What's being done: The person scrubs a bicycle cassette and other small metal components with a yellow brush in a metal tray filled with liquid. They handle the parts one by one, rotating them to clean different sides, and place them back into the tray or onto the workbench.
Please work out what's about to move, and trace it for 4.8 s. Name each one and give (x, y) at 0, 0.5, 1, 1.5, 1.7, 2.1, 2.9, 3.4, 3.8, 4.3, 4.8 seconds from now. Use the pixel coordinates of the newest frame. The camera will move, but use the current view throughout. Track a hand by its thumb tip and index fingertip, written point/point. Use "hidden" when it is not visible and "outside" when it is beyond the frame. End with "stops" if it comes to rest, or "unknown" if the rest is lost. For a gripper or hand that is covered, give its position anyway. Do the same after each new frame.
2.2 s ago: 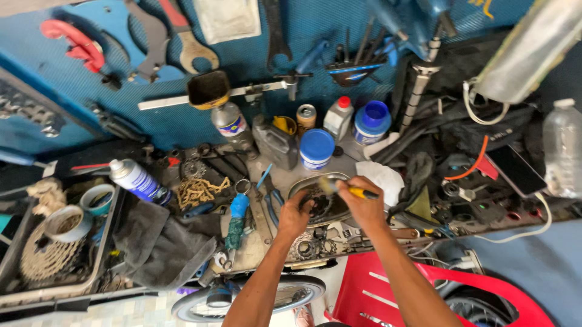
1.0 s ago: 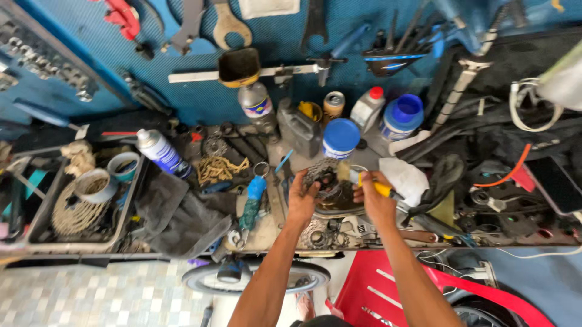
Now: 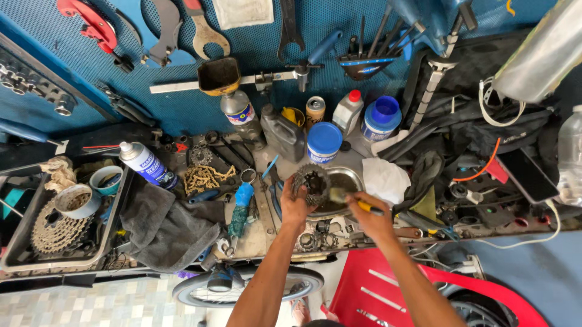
yellow-handled paint brush: (356, 202) (344, 210) (337, 217) (357, 201) (343, 212) (342, 214) (356, 194) (364, 201) (359, 205) (368, 187) (360, 186)
small silver bicycle cassette: (311, 184) (313, 187) (313, 188) (307, 192) (312, 187) (311, 186) (311, 182) (313, 179) (312, 175) (316, 189) (323, 191)
left hand: (304, 188)/(297, 174) (307, 191)/(298, 180) (303, 186)/(298, 179) (300, 185)/(292, 181) (311, 194)/(295, 180) (304, 189)/(290, 183) (304, 186)/(301, 177) (308, 187)/(303, 180) (307, 183)/(302, 174) (316, 189)/(313, 182) (320, 188)/(315, 174)
right hand: (345, 202)/(344, 199) (336, 210)/(334, 205) (328, 213)/(326, 210) (348, 200)/(353, 194) (337, 207)/(334, 204) (335, 212)/(334, 207) (353, 192)/(355, 191) (357, 192)/(352, 198) (350, 198)/(349, 205) (356, 181)/(359, 190) (352, 175)/(353, 181)

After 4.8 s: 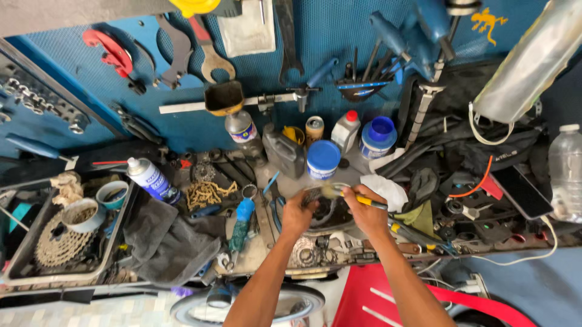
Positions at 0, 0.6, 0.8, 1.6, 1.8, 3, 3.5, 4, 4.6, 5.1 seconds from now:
yellow-handled paint brush: (355, 198) (359, 196) (352, 198) (355, 206) (364, 192) (365, 207) (341, 206) (353, 216) (351, 222) (360, 222)
small silver bicycle cassette: (319, 204) (315, 201) (318, 202) (312, 198) (312, 202) (312, 190) (317, 191) (316, 194) (319, 198) (313, 198)
left hand: (316, 201)/(312, 187) (315, 199)/(310, 188) (314, 201)/(311, 191) (306, 194)/(306, 187) (307, 197)/(306, 190) (306, 193)/(301, 183) (313, 194)/(312, 185) (307, 193)/(306, 186) (308, 199)/(307, 192) (302, 197)/(302, 192)
right hand: (346, 188)/(348, 194) (348, 187)/(351, 196) (346, 190)/(349, 198) (349, 198)/(357, 200) (353, 184)/(354, 196) (354, 198)/(357, 210) (336, 195)/(332, 201) (341, 212)/(341, 213) (345, 216)/(351, 223) (346, 218)/(348, 217)

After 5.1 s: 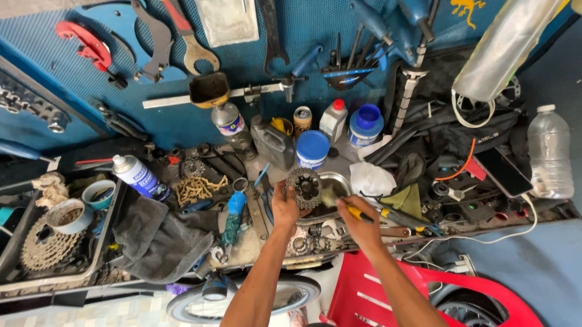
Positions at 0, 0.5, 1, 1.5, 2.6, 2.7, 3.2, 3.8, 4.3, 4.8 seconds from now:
yellow-handled paint brush: (348, 208) (343, 192) (345, 210) (336, 207) (347, 191) (345, 190) (343, 199) (349, 201) (338, 203) (345, 195)
small silver bicycle cassette: (303, 188) (300, 188) (299, 187) (306, 190) (307, 199) (309, 199) (307, 191) (303, 193) (310, 189) (309, 195)
left hand: (292, 188)/(292, 182) (285, 186)/(284, 181) (286, 187)/(286, 181) (287, 176)/(303, 182) (301, 196)/(301, 185) (304, 194)/(304, 181) (303, 186)/(302, 173) (299, 190)/(297, 178) (303, 193)/(301, 172) (303, 197)/(303, 178)
right hand: (335, 204)/(336, 204) (335, 189)/(340, 190) (334, 206)/(336, 210) (325, 205)/(325, 198) (335, 183)/(333, 187) (334, 183)/(332, 188) (336, 189)/(339, 195) (338, 199)/(335, 195) (331, 202)/(334, 199) (336, 189)/(334, 195)

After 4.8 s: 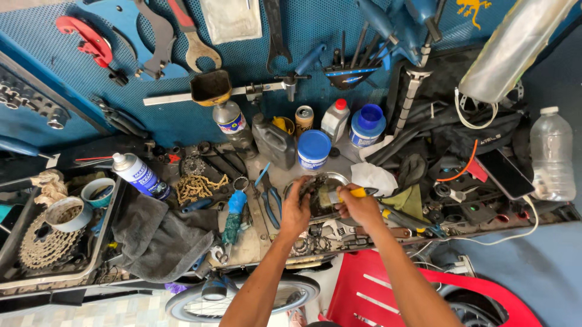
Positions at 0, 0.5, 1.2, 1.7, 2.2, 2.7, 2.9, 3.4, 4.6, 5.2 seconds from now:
yellow-handled paint brush: (348, 194) (344, 200) (327, 213) (336, 203) (341, 208) (353, 202) (349, 200) (351, 200) (361, 196) (352, 204)
small silver bicycle cassette: (312, 193) (306, 186) (302, 188) (303, 184) (301, 187) (306, 193) (304, 189) (306, 191) (313, 190) (308, 194)
left hand: (306, 195)/(307, 176) (303, 191)/(296, 177) (298, 195)/(289, 180) (296, 191)/(292, 178) (294, 192)/(291, 183) (294, 189)/(291, 183) (306, 198)/(293, 177) (299, 191)/(295, 184) (310, 188)/(309, 172) (302, 183)/(297, 179)
right hand: (340, 188)/(338, 195) (332, 200)/(332, 199) (324, 215)/(322, 204) (329, 199)/(323, 201) (331, 207)/(328, 203) (348, 201)/(348, 197) (342, 200)/(344, 196) (345, 196)/(349, 195) (347, 187)/(343, 188) (345, 201)/(351, 195)

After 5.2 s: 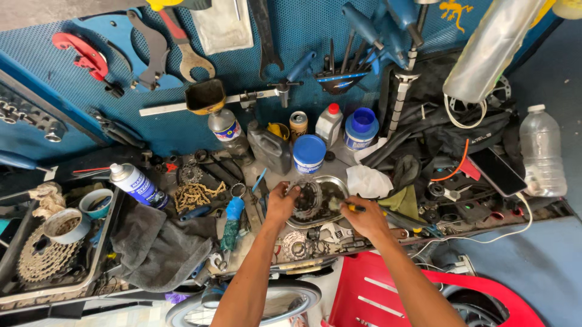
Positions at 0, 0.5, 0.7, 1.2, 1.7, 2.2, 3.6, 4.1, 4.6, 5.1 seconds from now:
yellow-handled paint brush: (348, 206) (330, 207) (327, 204) (350, 195) (344, 199) (341, 198) (333, 213) (336, 208) (342, 213) (338, 219)
small silver bicycle cassette: (305, 198) (310, 201) (311, 199) (308, 196) (311, 197) (317, 194) (306, 195) (306, 186) (304, 191) (308, 191)
left hand: (299, 187)/(294, 183) (309, 195)/(301, 181) (310, 194)/(307, 177) (304, 197)/(299, 186) (308, 194)/(300, 179) (312, 195)/(313, 179) (303, 190)/(295, 177) (299, 188)/(293, 179) (299, 188)/(295, 178) (303, 186)/(299, 177)
right hand: (341, 203)/(347, 198) (320, 201)/(324, 194) (319, 197)/(324, 196) (339, 192)/(338, 190) (335, 197)/(336, 195) (335, 196)/(338, 195) (324, 217)/(327, 208) (328, 205)/(325, 210) (330, 210)/(330, 210) (332, 215)/(332, 215)

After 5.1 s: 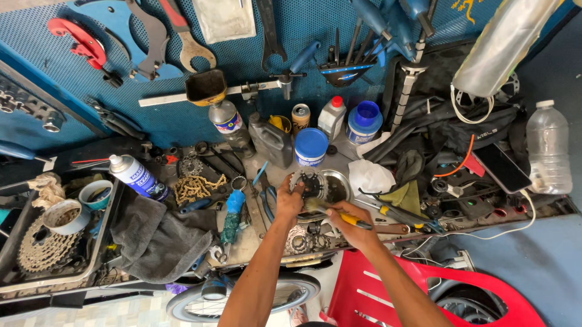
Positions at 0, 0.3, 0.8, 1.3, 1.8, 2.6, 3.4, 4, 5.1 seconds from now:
yellow-handled paint brush: (339, 215) (352, 200) (330, 206) (342, 209) (344, 207) (346, 199) (346, 186) (354, 192) (359, 205)
small silver bicycle cassette: (309, 186) (305, 186) (312, 178) (311, 181) (303, 183) (305, 186) (314, 196) (309, 188) (304, 172)
left hand: (304, 181)/(301, 172) (298, 182)/(297, 173) (294, 176)/(299, 165) (294, 179)/(299, 170) (297, 185)/(289, 174) (299, 183)/(292, 175) (311, 191)/(302, 175) (304, 188)/(303, 173) (300, 171)/(306, 161)
right hand: (333, 212)/(333, 211) (342, 201)/(346, 199) (322, 199)/(320, 203) (331, 205)/(334, 207) (337, 208)/(342, 204) (338, 197)/(342, 194) (340, 177)/(337, 183) (342, 182)/(340, 187) (351, 202)/(352, 204)

